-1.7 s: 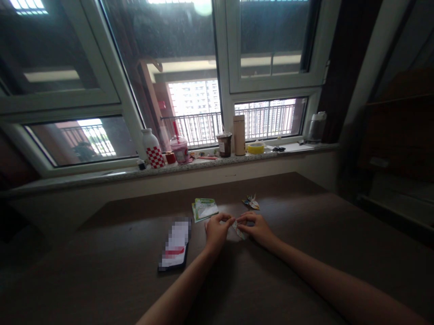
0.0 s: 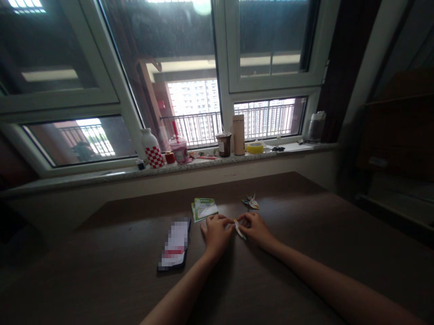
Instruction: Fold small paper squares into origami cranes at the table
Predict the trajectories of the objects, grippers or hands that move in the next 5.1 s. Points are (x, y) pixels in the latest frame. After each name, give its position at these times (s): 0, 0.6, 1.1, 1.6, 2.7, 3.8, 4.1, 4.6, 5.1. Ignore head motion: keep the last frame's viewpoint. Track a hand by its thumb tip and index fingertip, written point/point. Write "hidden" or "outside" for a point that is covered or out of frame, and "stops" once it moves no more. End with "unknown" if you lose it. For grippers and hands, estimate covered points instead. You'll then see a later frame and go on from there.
left hand: (233, 225)/(234, 223) (236, 227)/(234, 227) (236, 231)/(234, 227) (239, 238)/(234, 227) (235, 234)/(236, 230) (234, 226)/(235, 229) stops
right hand: (239, 226)/(238, 222) (238, 226)/(237, 224) (240, 234)/(237, 224) (242, 247)/(237, 224) (241, 228)/(239, 230) stops

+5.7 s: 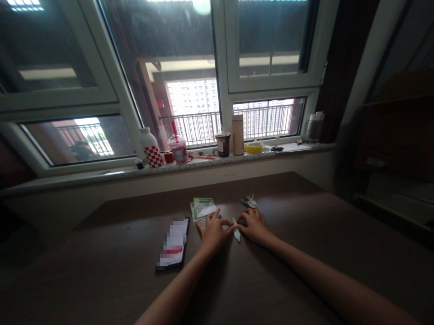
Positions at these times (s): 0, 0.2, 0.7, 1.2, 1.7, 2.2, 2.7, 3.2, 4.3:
green and white folded origami paper: (237, 232) (237, 232) (237, 229) (235, 228) (234, 221) (234, 225) (235, 231) stops
left hand: (235, 227)/(233, 226) (234, 227)/(233, 226) (230, 226)/(232, 222) (230, 227)/(231, 228) (226, 222)/(227, 220) (227, 224)/(229, 224) (230, 226)/(231, 224) stops

